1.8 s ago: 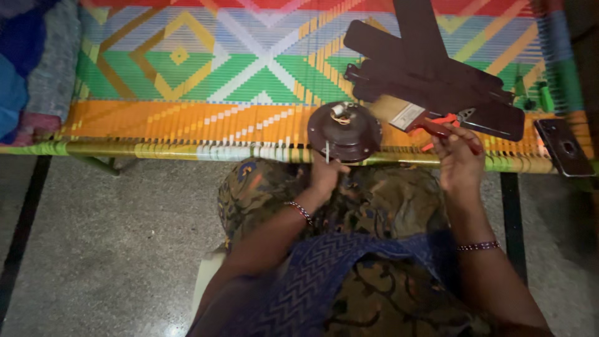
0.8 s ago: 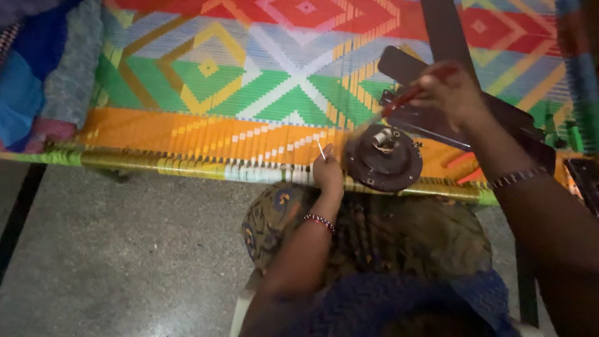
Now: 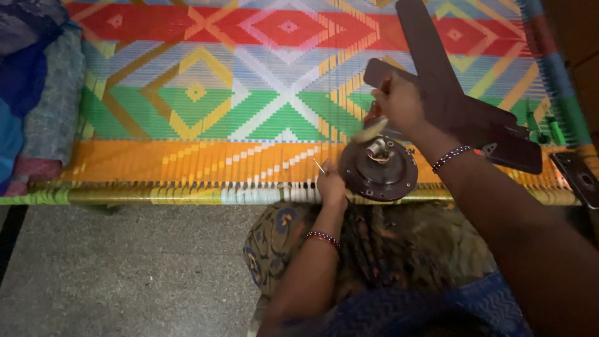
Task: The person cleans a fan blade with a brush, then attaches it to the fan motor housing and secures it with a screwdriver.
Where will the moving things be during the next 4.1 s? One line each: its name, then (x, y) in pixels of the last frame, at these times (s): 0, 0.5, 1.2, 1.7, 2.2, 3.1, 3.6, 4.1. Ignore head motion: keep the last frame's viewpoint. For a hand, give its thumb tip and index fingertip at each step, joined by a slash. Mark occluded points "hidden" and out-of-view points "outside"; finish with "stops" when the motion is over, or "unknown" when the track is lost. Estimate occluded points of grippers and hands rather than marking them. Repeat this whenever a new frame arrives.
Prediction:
red-handled paintbrush: (376, 114) (410, 120) (480, 166) (475, 170) (467, 165) stops
dark-handled screwdriver: (323, 169) (321, 169) (331, 177) (317, 179) (360, 193) (464, 226) stops
left hand: (334, 168)/(332, 162) (336, 173)/(331, 161) (344, 178)/(337, 171) (334, 184)/(327, 176) (396, 203)/(393, 189) outside outside outside
right hand: (373, 91)/(385, 84) (428, 100)/(435, 96) (466, 184)/(471, 179) (461, 200)/(454, 186) (456, 238)/(446, 216) (470, 242)/(476, 255) (466, 247)/(469, 254) (468, 244)/(469, 249)

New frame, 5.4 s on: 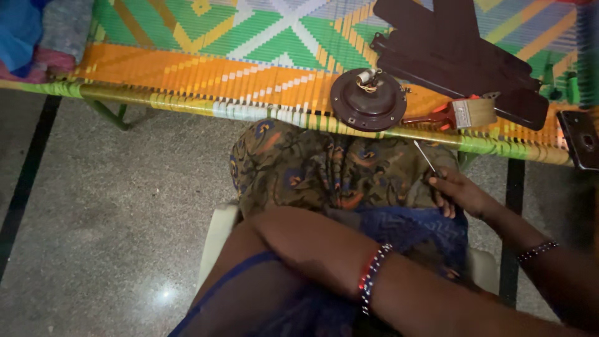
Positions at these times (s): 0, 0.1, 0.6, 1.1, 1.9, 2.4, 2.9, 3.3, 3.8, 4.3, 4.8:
round brown fan motor housing: (369, 99) (369, 99) (369, 99) (369, 99) (369, 99) (364, 104) (363, 111) (365, 117) (362, 135) stops
dark-handled screwdriver: (431, 167) (430, 166) (426, 168) (428, 166) (437, 137) (412, 106) (409, 104) (413, 112) (402, 145) (401, 147) (394, 151)
left hand: outside outside/(523, 336) (518, 335)/(523, 328) (532, 336)/(541, 328) (397, 145)/(403, 134) (333, 126)/(325, 114) (335, 125)/(338, 120) (335, 127)/(338, 122) (329, 132)/(333, 120) (330, 143)/(329, 136) (336, 145)/(329, 138)
right hand: (429, 178)/(437, 194) (429, 177)/(436, 195) (427, 180)/(431, 187) (430, 179)/(436, 188) (429, 163)/(418, 153) (399, 116)/(399, 119) (396, 113)/(395, 123) (399, 124)/(401, 137) (389, 155)/(393, 156) (387, 156)/(387, 163) (380, 158)/(375, 164)

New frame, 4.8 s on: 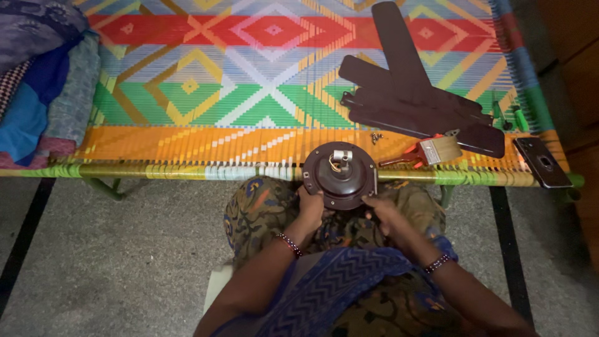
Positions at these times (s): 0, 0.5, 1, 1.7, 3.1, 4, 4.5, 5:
round brown fan motor housing: (340, 175) (337, 177) (336, 177) (338, 174) (328, 147) (326, 149) stops
dark-handled screwdriver: (375, 188) (392, 176) (382, 180) (380, 179) (378, 182) (390, 155) (393, 166) (397, 163)
left hand: (321, 189)/(314, 183) (310, 184)/(298, 175) (305, 182)/(301, 173) (307, 178)/(305, 169) (308, 167)/(297, 151) (297, 172)/(298, 161) (301, 174)/(302, 165) (300, 175)/(301, 168)
right hand: (364, 196)/(360, 202) (380, 186)/(379, 180) (371, 192)/(370, 186) (370, 191)/(368, 187) (367, 194)/(365, 185) (389, 172)/(395, 162) (404, 173)/(400, 163) (412, 171)/(403, 160)

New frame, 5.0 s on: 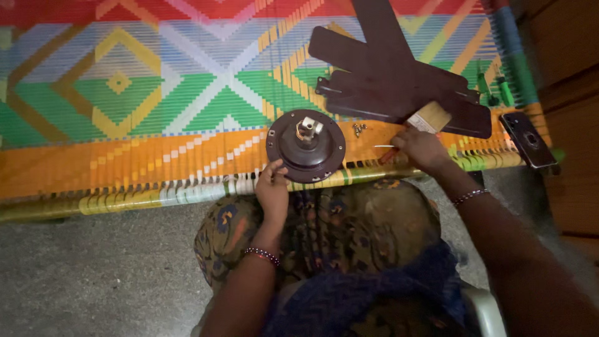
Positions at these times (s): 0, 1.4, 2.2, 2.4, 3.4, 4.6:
round brown fan motor housing: (306, 146) (305, 147) (304, 146) (304, 147) (303, 152) (314, 173)
red-handled paintbrush: (416, 129) (394, 170) (380, 172) stops
dark-handled screwdriver: (389, 147) (388, 172) (392, 108) (388, 112) (406, 82) (425, 107)
orange-handled pliers: hidden (417, 158) (410, 173) stops
dark brown fan blade: (408, 107) (408, 107) (409, 113) (411, 116) (416, 117) (313, 121)
left hand: (280, 171)/(280, 162) (284, 173)/(285, 164) (285, 174)/(288, 168) (276, 175)/(278, 167) (272, 178)/(274, 171) (288, 168)/(300, 155)
right hand: (406, 156)/(396, 144) (397, 179)/(379, 168) (385, 122)/(396, 91) (385, 131)/(397, 86) (400, 101)/(403, 87) (367, 100)/(380, 102)

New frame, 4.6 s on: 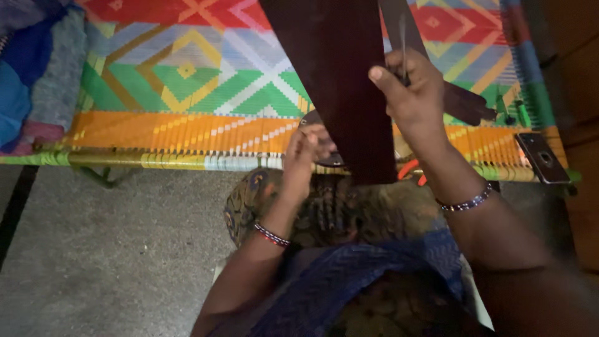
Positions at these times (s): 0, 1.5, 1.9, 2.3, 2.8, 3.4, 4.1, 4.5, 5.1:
red-handled paintbrush: (385, 145) (385, 145) (385, 145) (385, 145) (385, 145) (363, 148) (320, 175) (378, 155) (272, 203)
dark-handled screwdriver: (404, 56) (446, 149) hidden hidden hidden (416, 155) stops
orange-handled pliers: (412, 168) (432, 147) (434, 146) stops
dark brown fan blade: (337, 75) (271, 133) (269, 158) (268, 168) (266, 177) (270, 182) (275, 178) (274, 179) (271, 183)
left hand: (314, 136)/(323, 130) (232, 147)/(237, 149) (240, 158)/(241, 159) (246, 161)/(246, 161) (248, 162)/(247, 165) (255, 164)/(253, 169) (258, 151)/(255, 159) (260, 148)/(258, 160) (265, 151)/(259, 163)
right hand: (374, 70)/(384, 74) (441, 157)/(448, 144) (447, 151)/(454, 140) (418, 150)/(417, 137) (419, 162)/(418, 148) (383, 156)/(379, 148) (348, 177)/(359, 166) (404, 145)/(420, 139) (316, 224)/(308, 218)

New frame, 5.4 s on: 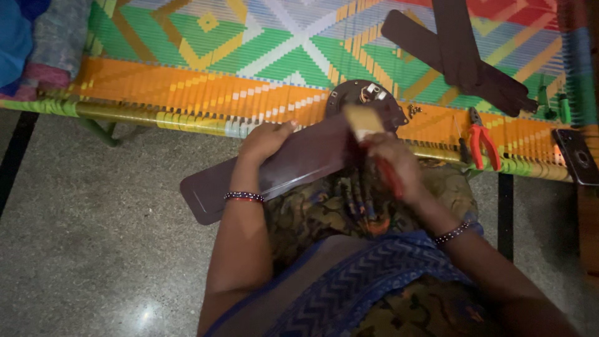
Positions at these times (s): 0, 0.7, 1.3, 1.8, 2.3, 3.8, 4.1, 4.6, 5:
red-handled paintbrush: (374, 145) (367, 155) (368, 171) (404, 143) (405, 145) (316, 176) (327, 172) (395, 143) (403, 136)
left hand: (294, 122)/(282, 132) (297, 124)/(283, 135) (295, 124)/(286, 135) (297, 125)/(285, 135) (296, 122)/(285, 135) (297, 113)/(288, 124) stops
right hand: (370, 159)/(369, 153) (375, 163)/(367, 159) (368, 178)/(366, 174) (401, 148)/(397, 144) (403, 155)/(399, 146) (319, 189)/(313, 184) (326, 189)/(321, 183) (392, 157)/(385, 146) (401, 142)/(404, 135)

